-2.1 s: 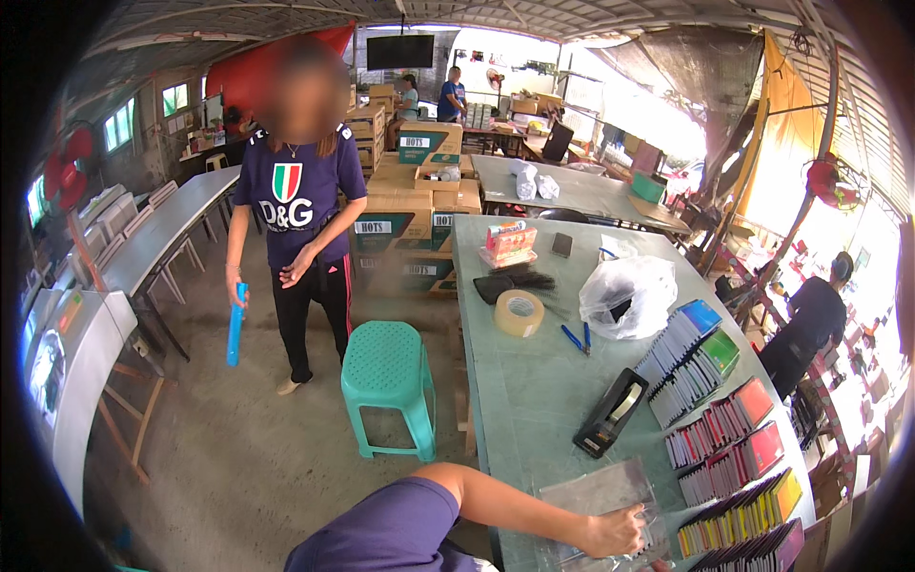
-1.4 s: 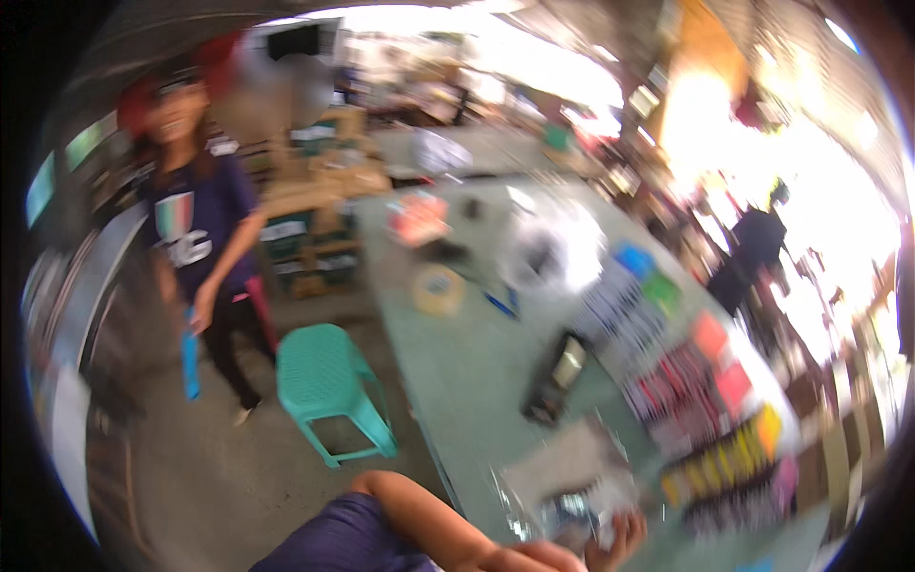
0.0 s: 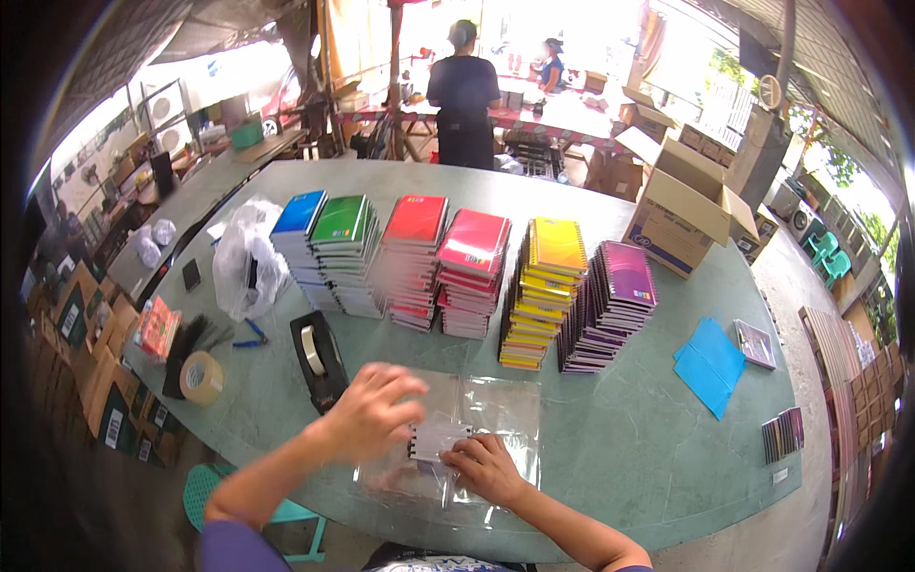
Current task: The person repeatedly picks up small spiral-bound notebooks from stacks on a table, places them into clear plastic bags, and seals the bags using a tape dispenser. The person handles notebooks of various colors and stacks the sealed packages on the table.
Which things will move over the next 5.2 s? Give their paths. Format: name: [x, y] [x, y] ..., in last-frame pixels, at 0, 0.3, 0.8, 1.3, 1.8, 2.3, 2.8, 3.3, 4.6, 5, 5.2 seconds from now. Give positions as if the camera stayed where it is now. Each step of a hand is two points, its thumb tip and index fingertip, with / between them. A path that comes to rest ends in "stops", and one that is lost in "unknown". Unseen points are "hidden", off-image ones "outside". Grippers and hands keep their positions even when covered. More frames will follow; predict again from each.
plastic-wrapped notebook bundle: [440, 442] [439, 451] [441, 442] [438, 450] [430, 465] [429, 452] [430, 446] [440, 442] [795, 413] [805, 412] [802, 420]
left hand: [411, 436]/[423, 424] [435, 466]/[433, 442] [437, 446]/[434, 417] [431, 468]/[429, 459] [424, 460]/[418, 439] [316, 373]/[316, 386] [394, 459]/[399, 468] [432, 463]/[408, 448] [624, 531]/[630, 522] [628, 526]/[635, 513] [632, 511]/[641, 494]
right hand: [458, 470]/[441, 454] [460, 470]/[450, 454] [452, 444]/[458, 422] [468, 459]/[456, 450] [458, 454]/[439, 438] [460, 457]/[433, 439] [449, 457]/[429, 426] [444, 449]/[453, 407] [790, 434]/[809, 407] [780, 416]/[801, 392] [723, 436]/[744, 413]

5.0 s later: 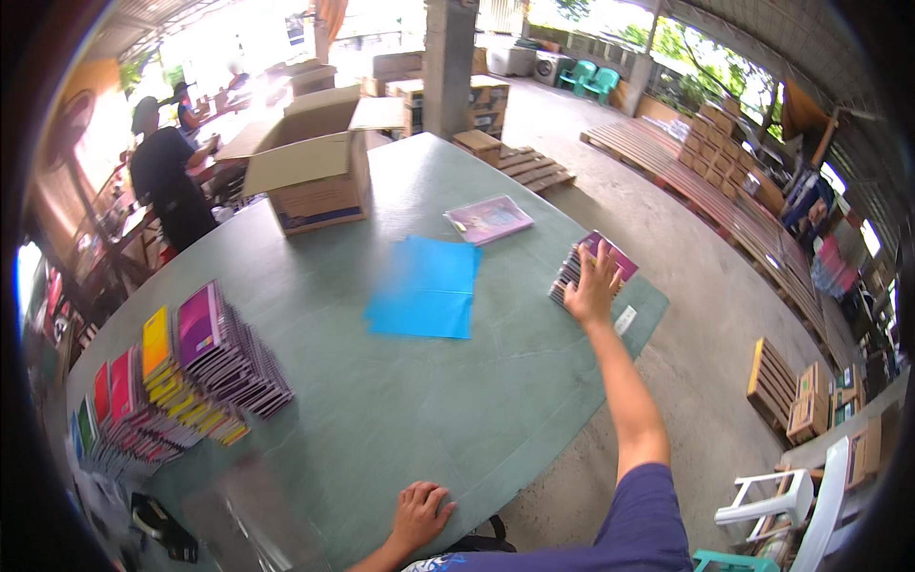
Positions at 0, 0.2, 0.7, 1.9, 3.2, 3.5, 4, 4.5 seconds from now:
bunch of assorted-color spiral notebooks: hidden hidden [73, 436] [173, 489] [211, 480] [219, 492] [273, 483] [272, 488]
left hand: [455, 506]/[449, 494] [426, 504]/[417, 487] [91, 449]/[84, 438] [112, 451]/[104, 438] [164, 474]/[157, 457] [135, 419]/[130, 398] [175, 360]/[166, 343] [219, 381]/[225, 366]
right hand: [574, 285]/[583, 245] [495, 362]/[496, 328] [264, 462]/[253, 441] [170, 494]/[174, 484] [206, 462]/[205, 457] [214, 471]/[219, 469] [277, 475]/[272, 467] [265, 480]/[268, 471]

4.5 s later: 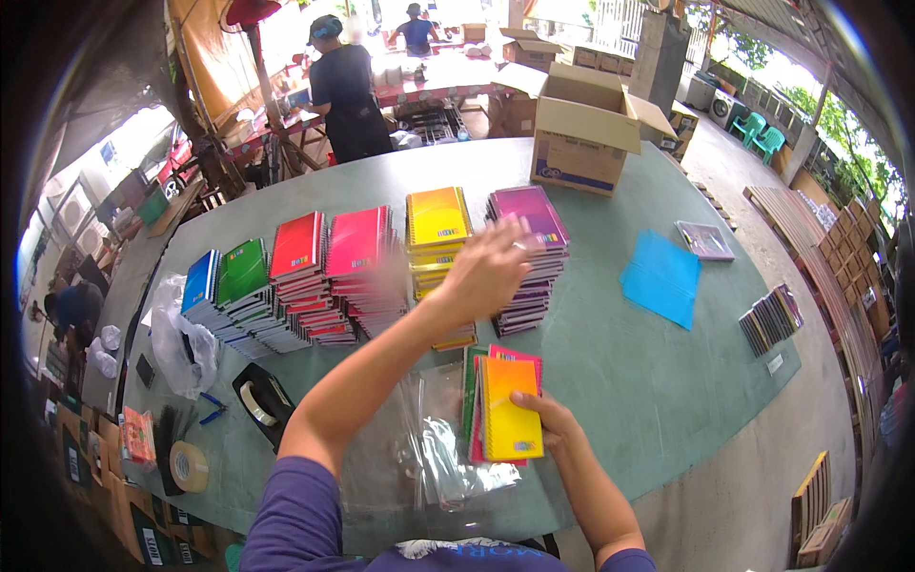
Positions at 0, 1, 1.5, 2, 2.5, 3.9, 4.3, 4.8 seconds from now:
bunch of assorted-color spiral notebooks: [508, 408] [520, 404] [484, 400] [522, 434] [487, 473] [408, 462] [445, 475] [432, 450]
left hand: [517, 280]/[533, 268] [477, 311]/[475, 295] [370, 282]/[379, 259] [543, 247]/[546, 227] [436, 486]/[467, 470] [413, 485]/[386, 442] [441, 495]/[415, 456] [436, 479]/[430, 450]
right hand: [517, 397]/[498, 390] [544, 379]/[520, 377] [512, 368]/[482, 373] [549, 417]/[527, 411] [485, 441]/[466, 444] [396, 491]/[415, 438] [443, 487]/[444, 446] [495, 435]/[505, 416]

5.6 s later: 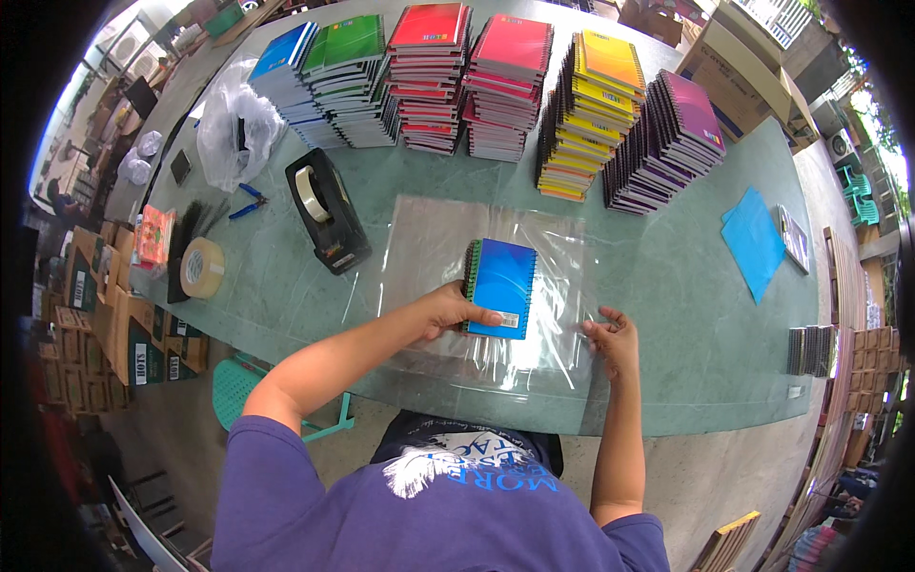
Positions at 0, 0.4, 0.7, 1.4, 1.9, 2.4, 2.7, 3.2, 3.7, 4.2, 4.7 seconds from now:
left hand: [502, 321]/[498, 294] [503, 317]/[495, 293] [488, 312]/[470, 281] [496, 260]/[482, 227] [515, 225]/[530, 213] [437, 252]/[437, 243] [450, 238]/[449, 224] [433, 258]/[421, 243] [457, 295]/[447, 299] [479, 340]/[482, 316] [492, 222]/[499, 209]
right hand: [588, 321]/[605, 306] [595, 319]/[598, 317] [582, 314]/[582, 314] [489, 296]/[500, 300] [485, 327]/[487, 293] [488, 315]/[486, 291] [497, 323]/[492, 276] [495, 322]/[491, 266] [493, 328]/[484, 265] [490, 323]/[471, 279] [486, 332]/[487, 309]

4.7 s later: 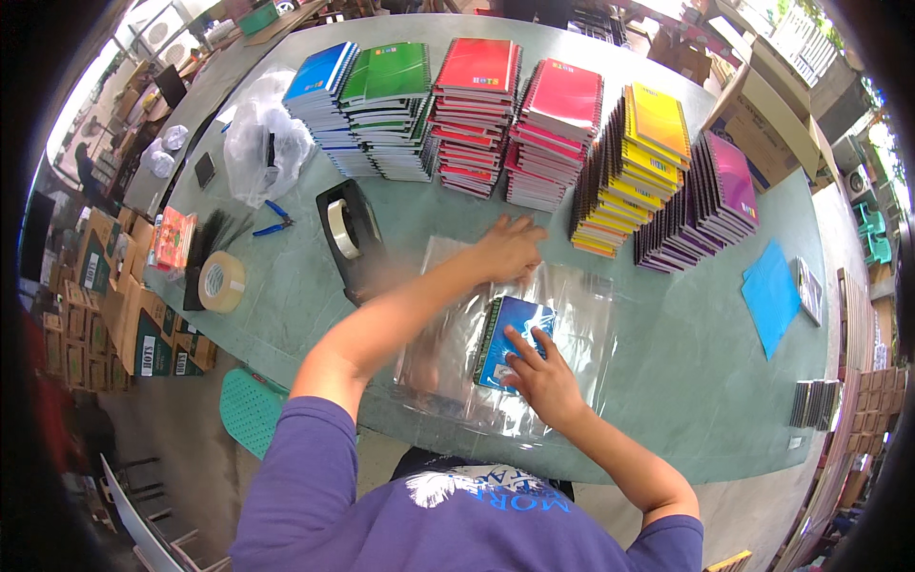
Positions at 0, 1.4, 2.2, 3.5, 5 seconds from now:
left hand: [524, 275]/[532, 262] [494, 339]/[468, 311] [507, 382]/[487, 318] [479, 374]/[497, 356] [504, 372]/[491, 386]
right hand: [508, 382]/[512, 361] [521, 343]/[566, 302] [526, 372]/[565, 332] [535, 394]/[521, 370] [517, 381]/[510, 335]

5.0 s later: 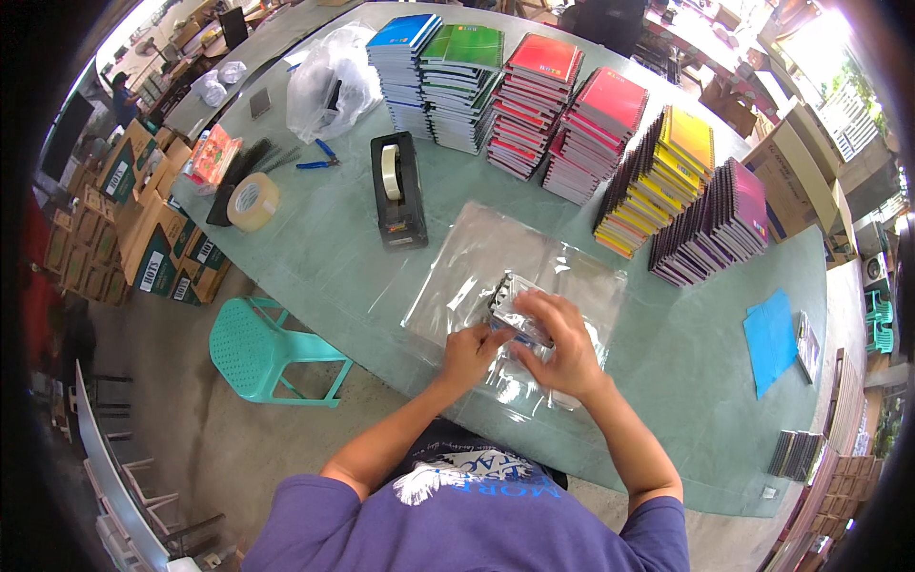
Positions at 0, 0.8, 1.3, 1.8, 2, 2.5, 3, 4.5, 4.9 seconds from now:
bunch of assorted-color spiral notebooks: [522, 313] [534, 306] [531, 315] [526, 307] [527, 304] [527, 302] [519, 307] [498, 309] [507, 310]
clear plastic wrapping sheet: [522, 313] [534, 306] [534, 311] [531, 311] [527, 307] [527, 302] [519, 307] [498, 309] [507, 310]
left hand: [512, 336]/[495, 349] [542, 305]/[538, 277] [501, 347]/[529, 306] [494, 329]/[529, 287] [507, 358]/[546, 327] [515, 308]/[515, 304] [500, 290]/[517, 281] [478, 338]/[486, 307] [398, 203]/[393, 210]
right hand: [525, 339]/[529, 287] [533, 312]/[548, 288] [531, 356]/[563, 325] [537, 339]/[561, 333] [540, 361]/[558, 343] [530, 348]/[523, 319] [525, 345]/[518, 321] [510, 337]/[503, 300] [519, 331]/[505, 296]

